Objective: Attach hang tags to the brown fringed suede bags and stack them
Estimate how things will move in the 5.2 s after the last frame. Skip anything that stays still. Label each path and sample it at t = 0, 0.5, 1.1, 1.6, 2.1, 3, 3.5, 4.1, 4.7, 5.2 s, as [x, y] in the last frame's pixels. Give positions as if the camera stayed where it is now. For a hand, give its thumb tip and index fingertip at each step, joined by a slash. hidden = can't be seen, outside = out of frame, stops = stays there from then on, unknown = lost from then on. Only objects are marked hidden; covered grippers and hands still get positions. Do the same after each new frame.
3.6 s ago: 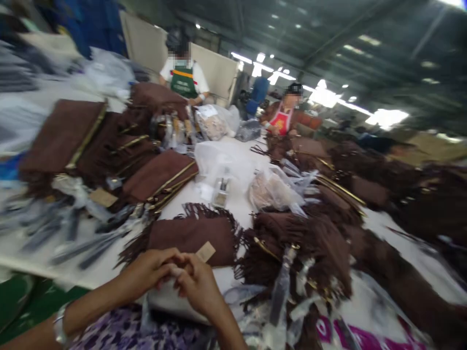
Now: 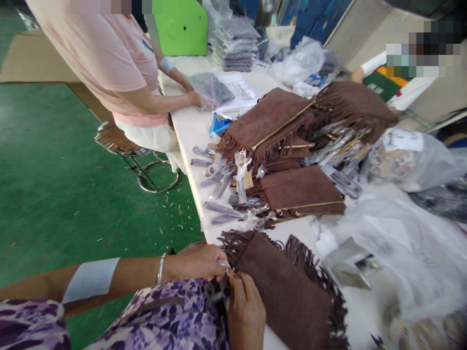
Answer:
brown fringed suede bag: [283, 290] [283, 288] [279, 287] [282, 291] [280, 287] [279, 289] [278, 284] [278, 277] [276, 276] [279, 281]
left hand: [224, 276]/[224, 278] [223, 271]/[223, 272] [223, 267]/[219, 271] [227, 266]/[223, 271] [224, 267]/[219, 270] [231, 259]/[223, 268] [233, 243]/[236, 241] [235, 268]/[239, 265] [231, 267]/[234, 267] [231, 267]/[233, 268]
right hand: [235, 285]/[229, 278] [235, 275]/[230, 278] [229, 279]/[228, 272] [236, 276]/[232, 269] [234, 273]/[230, 272] [232, 269]/[231, 267] [242, 264]/[243, 264] [244, 269]/[244, 270] [238, 271]/[238, 272] [241, 279]/[236, 270]

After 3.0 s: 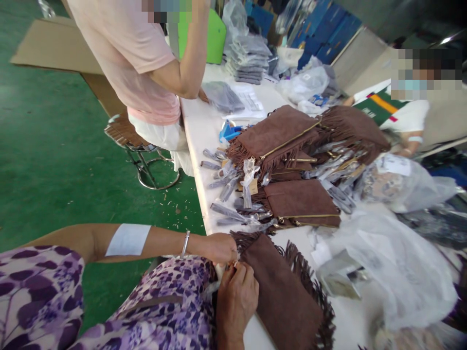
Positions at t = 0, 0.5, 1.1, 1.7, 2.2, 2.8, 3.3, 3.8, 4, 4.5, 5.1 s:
brown fringed suede bag: [280, 292] [276, 285] [275, 278] [275, 279] [282, 286] [292, 293] [297, 293] [288, 283] [283, 279] [276, 278] [275, 278]
left hand: [235, 260]/[227, 268] [239, 245]/[241, 243] [238, 269]/[242, 267] [235, 268]/[238, 269] stops
right hand: [236, 270]/[235, 268] [245, 266]/[245, 267] [248, 271]/[246, 273] [242, 272]/[240, 273] [244, 281]/[239, 272] [249, 286]/[246, 271] [242, 286]/[238, 272] [240, 275]/[238, 269] [239, 274]/[239, 269] [246, 277]/[246, 277] [245, 277]/[244, 278]

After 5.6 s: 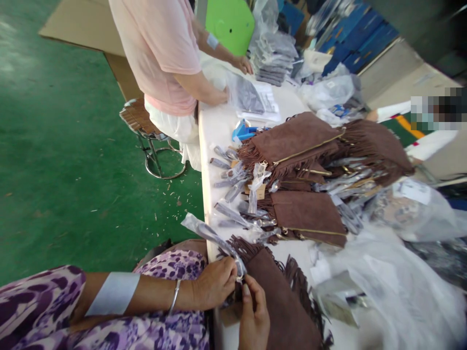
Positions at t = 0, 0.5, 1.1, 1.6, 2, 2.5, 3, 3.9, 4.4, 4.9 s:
brown fringed suede bag: [281, 299] [294, 318] [302, 334] stops
kraft hang tag with string: [230, 315] hidden hidden [239, 293] [241, 293] [241, 293] [239, 294] hidden hidden [238, 305]
left hand: [233, 276]/[234, 278] [216, 259]/[215, 261] [218, 271]/[229, 258] [217, 277]/[213, 275] [209, 290]/[205, 286] [213, 279]/[210, 280] [208, 295]/[219, 295] [225, 308]/[237, 284] unknown
right hand: [247, 289]/[246, 280] [241, 296]/[242, 284] [231, 280]/[224, 280] [226, 289]/[222, 290] [214, 288]/[205, 296] [212, 291]/[204, 301] [244, 300]/[250, 295] [231, 281]/[228, 282] unknown

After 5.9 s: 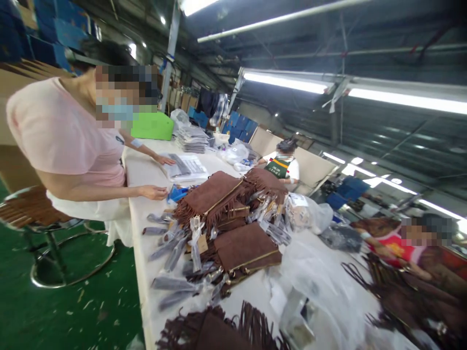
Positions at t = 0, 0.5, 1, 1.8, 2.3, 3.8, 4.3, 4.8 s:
brown fringed suede bag: [223, 332] [223, 332] [223, 332] [223, 332] [223, 332] [228, 342] [231, 258] [226, 187]

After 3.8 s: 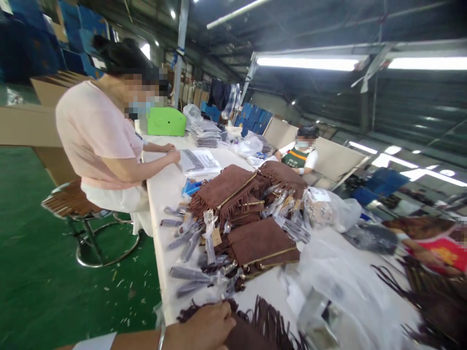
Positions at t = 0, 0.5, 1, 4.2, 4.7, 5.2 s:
brown fringed suede bag: [244, 332] [242, 243] [242, 177] [225, 192] stops
left hand: outside/[239, 331] [208, 247]/[218, 240] [243, 189]/[245, 176] unknown

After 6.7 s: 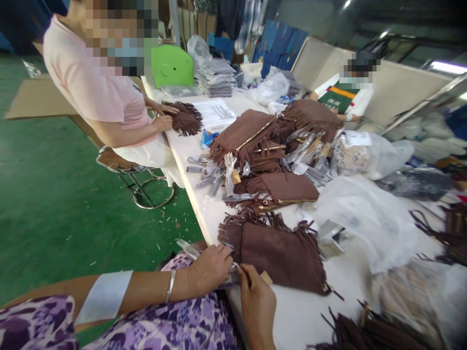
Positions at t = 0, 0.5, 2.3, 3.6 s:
brown fringed suede bag: [279, 256] [271, 260] [267, 258] [271, 254]
left hand: [227, 271]/[228, 268] [223, 279]/[224, 280] [224, 277]/[222, 283] [233, 261]/[231, 260]
right hand: [245, 273]/[241, 271] [245, 280]/[239, 276] [234, 281]/[228, 281] [232, 262]/[230, 269]

